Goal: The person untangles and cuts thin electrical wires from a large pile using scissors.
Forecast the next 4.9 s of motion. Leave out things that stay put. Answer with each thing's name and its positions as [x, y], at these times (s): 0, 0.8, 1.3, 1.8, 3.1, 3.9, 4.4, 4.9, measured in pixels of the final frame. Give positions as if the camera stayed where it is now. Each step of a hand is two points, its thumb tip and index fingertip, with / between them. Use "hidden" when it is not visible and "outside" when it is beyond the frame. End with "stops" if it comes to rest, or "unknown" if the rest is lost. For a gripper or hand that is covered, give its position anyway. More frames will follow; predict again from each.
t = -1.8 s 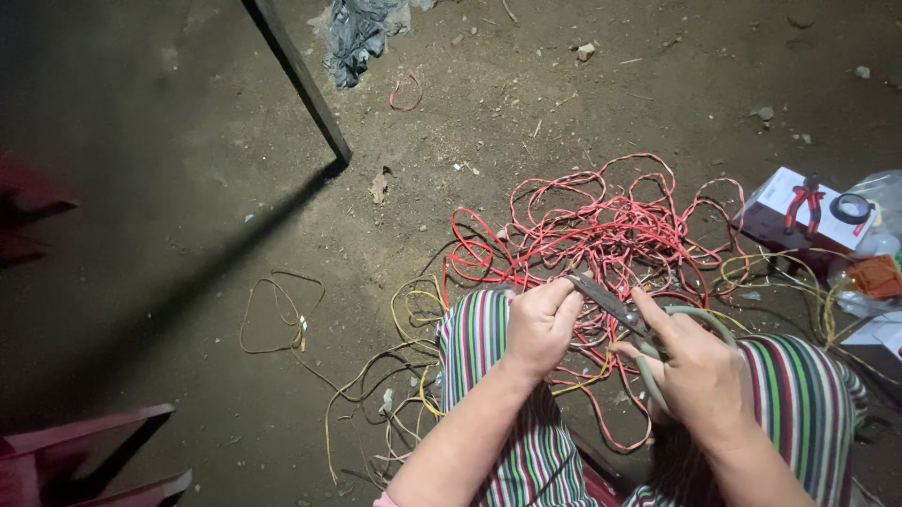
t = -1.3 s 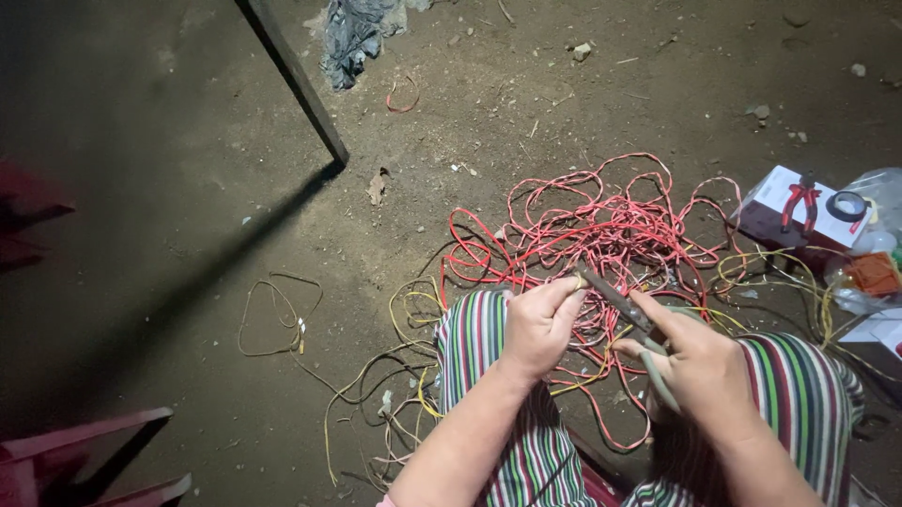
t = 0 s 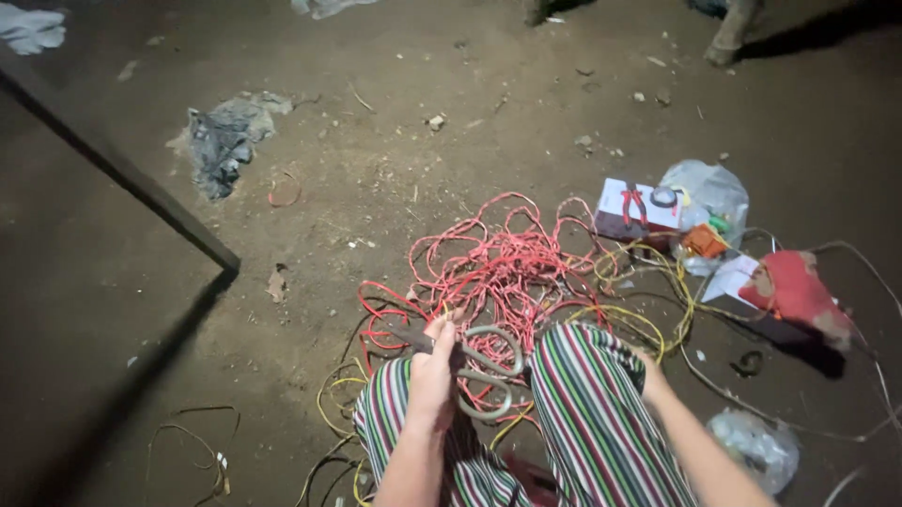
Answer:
large scissors with grey-green handles: [457, 358] [452, 362] [459, 358] [459, 357] [449, 360] [457, 359] [524, 344] [501, 367]
thin yellow wire: [447, 314] [448, 318] [455, 315] [457, 316] [440, 319] [450, 323] [451, 326] [433, 328]
left hand: [449, 329]/[462, 313] [457, 328]/[467, 316] [457, 328]/[469, 313] [457, 329]/[467, 314] [448, 332]/[454, 316] [457, 338]/[465, 314] [447, 343]/[449, 332] [437, 345]/[439, 330]
right hand: [625, 353]/[621, 341] [624, 369]/[627, 312] [624, 376]/[634, 364] [631, 362]/[652, 344] [647, 345]/[659, 320] [483, 388]/[468, 321] [509, 401]/[515, 312] [495, 407]/[497, 335]

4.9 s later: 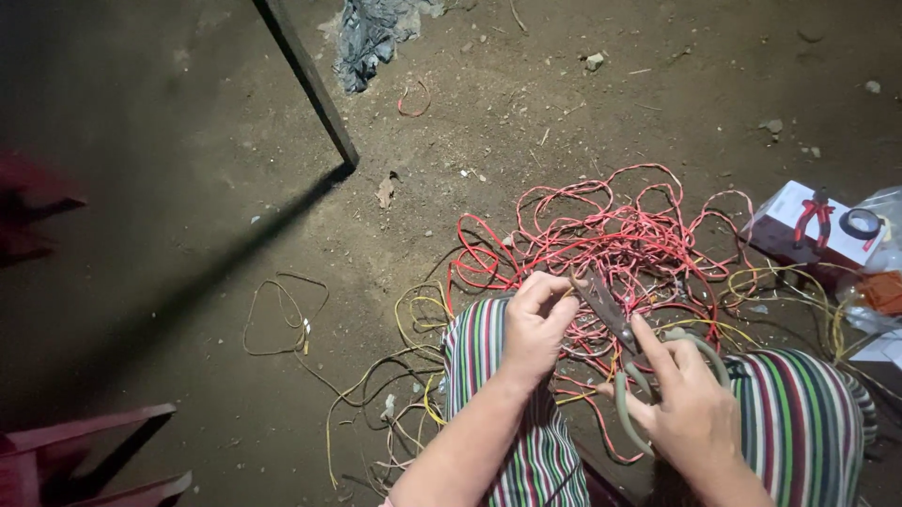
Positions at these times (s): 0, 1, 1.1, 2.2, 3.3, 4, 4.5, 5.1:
large scissors with grey-green handles: [633, 349] [636, 350] [637, 350] [643, 351] [635, 356] [636, 351] [652, 352] [639, 351]
thin yellow wire: [575, 284] [583, 283] [583, 283] [598, 296] [577, 288] [590, 291] [589, 292] [581, 285]
left hand: [573, 303]/[581, 289] [581, 306]/[590, 294] [584, 308]/[593, 295] [599, 317]/[608, 306] [576, 301]/[580, 296] [587, 306]/[591, 305] [587, 303]/[590, 297] [576, 303]/[584, 288]
right hand: [609, 386]/[642, 316] [617, 376]/[638, 317] [616, 376]/[638, 317] [621, 372]/[644, 315] [600, 400]/[641, 322] [604, 384]/[650, 318] [614, 388]/[653, 315] [619, 379]/[648, 319]

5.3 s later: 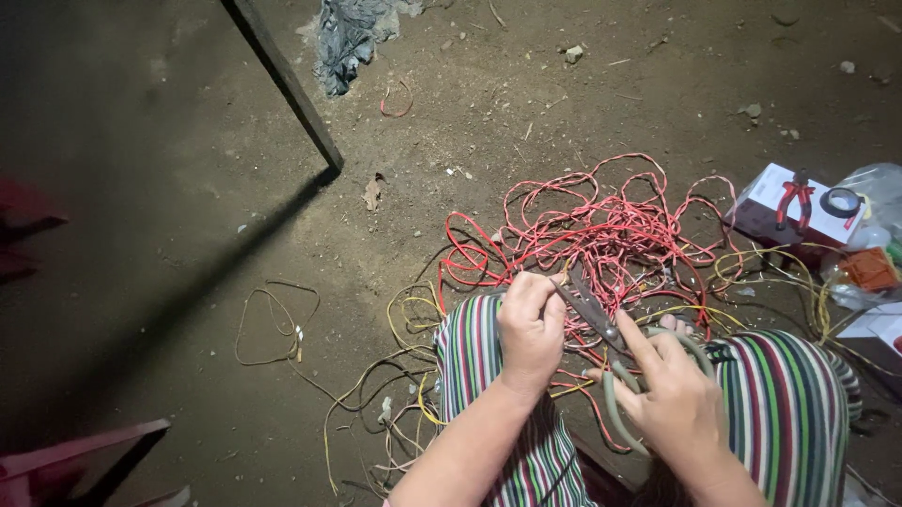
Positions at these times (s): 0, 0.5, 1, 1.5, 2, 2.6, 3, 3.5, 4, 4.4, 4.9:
large scissors with grey-green handles: [622, 344] [618, 345] [620, 334] [681, 323] [654, 304] [665, 301] [659, 307] [608, 356] [614, 354] [615, 347] [624, 338]
thin yellow wire: [560, 279] [562, 280] [581, 290] [600, 304] [608, 314] [610, 310] [585, 288] [547, 280] [555, 281] [560, 283] [577, 288]
left hand: [555, 296]/[566, 284] [560, 298]/[564, 296] [576, 310]/[582, 301] [600, 314]/[603, 304] [600, 315]/[613, 317] [603, 318]/[619, 314] [579, 302]/[586, 293] [540, 293]/[542, 278] [547, 293]/[546, 282] [554, 296]/[554, 288] [575, 304]/[575, 293]
right hand: [599, 374]/[622, 313] [598, 372]/[620, 313] [606, 355]/[631, 301] [645, 338]/[668, 287] [618, 315]/[626, 262] [629, 314]/[643, 266] [627, 325]/[661, 277] [597, 384]/[617, 334] [600, 380]/[622, 330] [601, 375]/[622, 323] [605, 357]/[630, 310]

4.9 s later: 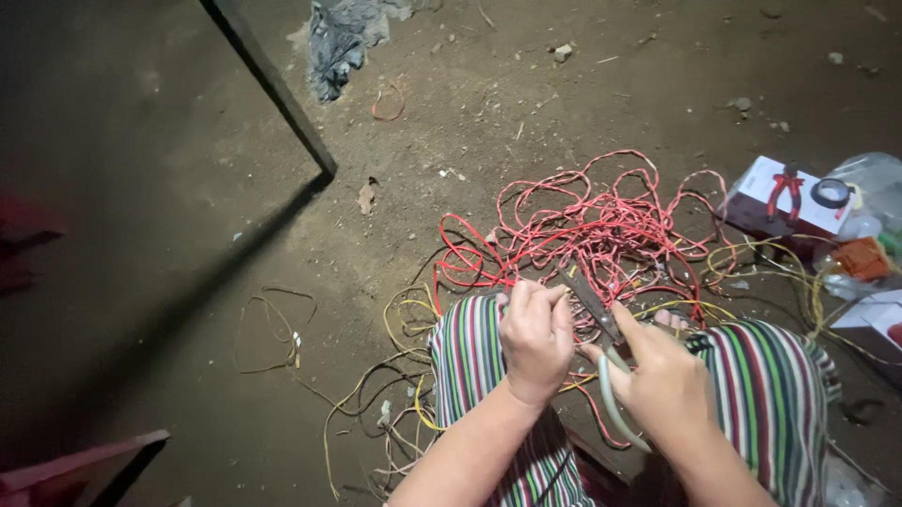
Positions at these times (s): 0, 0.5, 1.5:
left hand: [563, 302]/[563, 291] [551, 297]/[554, 294] [551, 305]/[561, 310]

